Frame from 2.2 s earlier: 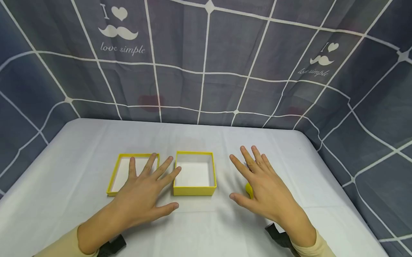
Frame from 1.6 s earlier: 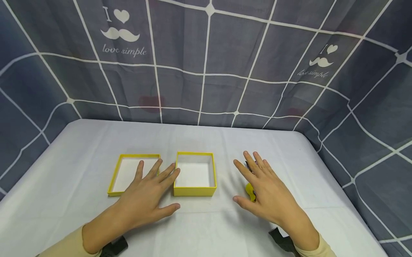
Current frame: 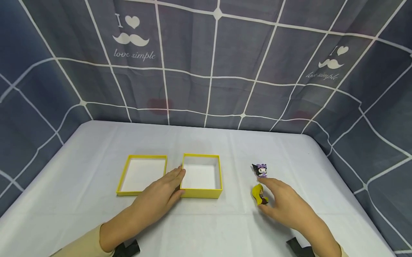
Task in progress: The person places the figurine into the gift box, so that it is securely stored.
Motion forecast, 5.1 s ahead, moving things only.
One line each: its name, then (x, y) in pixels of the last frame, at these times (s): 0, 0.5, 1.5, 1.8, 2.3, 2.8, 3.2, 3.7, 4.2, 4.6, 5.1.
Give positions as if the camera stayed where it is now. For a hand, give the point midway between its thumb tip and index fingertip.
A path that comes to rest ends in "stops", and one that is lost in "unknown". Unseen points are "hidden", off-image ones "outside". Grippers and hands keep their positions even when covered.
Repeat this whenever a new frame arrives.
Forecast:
yellow-haired princess figurine: (260, 195) (260, 195) (258, 197) (258, 197) (254, 196) (245, 190) (240, 185) (235, 183) (228, 179) (219, 176) (211, 176)
right hand: (259, 194) (260, 197) (257, 198) (256, 199) (251, 197) (243, 191) (238, 187) (234, 183) (227, 178) (218, 176) (210, 175)

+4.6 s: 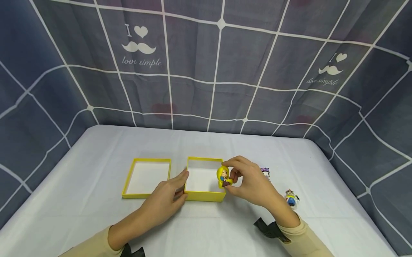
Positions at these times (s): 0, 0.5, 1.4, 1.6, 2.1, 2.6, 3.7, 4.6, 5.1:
yellow-haired princess figurine: (224, 177) (216, 177) (204, 179) (202, 179) (199, 181) (195, 182) (194, 184) stops
right hand: (222, 178) (214, 177) (201, 180) (199, 180) (195, 182) stops

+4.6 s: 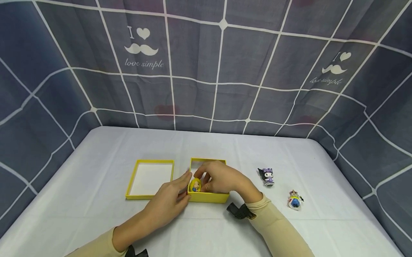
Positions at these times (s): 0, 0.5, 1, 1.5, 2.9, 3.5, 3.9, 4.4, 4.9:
right hand: (197, 187) (197, 185) (202, 183) (212, 182) (252, 173) (263, 174) (266, 177) (264, 178) (260, 178)

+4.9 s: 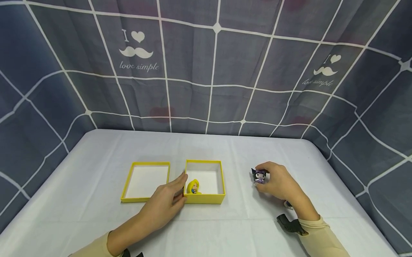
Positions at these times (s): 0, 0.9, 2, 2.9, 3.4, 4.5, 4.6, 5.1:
black and purple Kuromi figurine: (259, 176) (244, 172) (225, 170) (208, 172) (205, 173) (203, 177) stops
right hand: (256, 178) (241, 175) (220, 173) (204, 175) (200, 175) (198, 180) stops

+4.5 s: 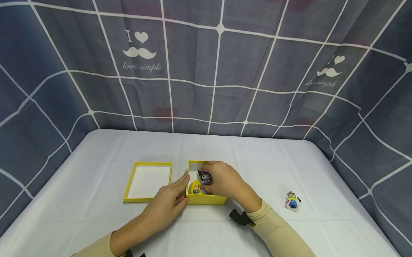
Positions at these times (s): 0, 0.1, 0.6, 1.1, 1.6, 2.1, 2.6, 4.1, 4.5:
right hand: (200, 181) (201, 181) (200, 182) (201, 185) (201, 183) (208, 177) (219, 174) (275, 183) (281, 188)

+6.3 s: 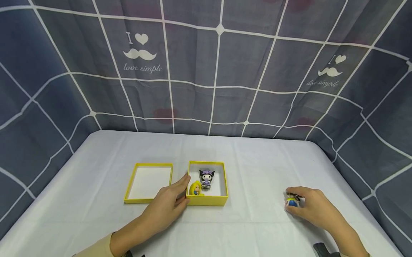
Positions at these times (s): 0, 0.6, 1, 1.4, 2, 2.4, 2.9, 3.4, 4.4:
blue, yellow and white figurine: (292, 201) (283, 197) (271, 196) (259, 191) (250, 184) (243, 181) (234, 180) (223, 182) (219, 184)
right hand: (286, 202) (278, 198) (265, 197) (254, 191) (243, 184) (236, 181) (227, 179) (216, 182) (212, 184)

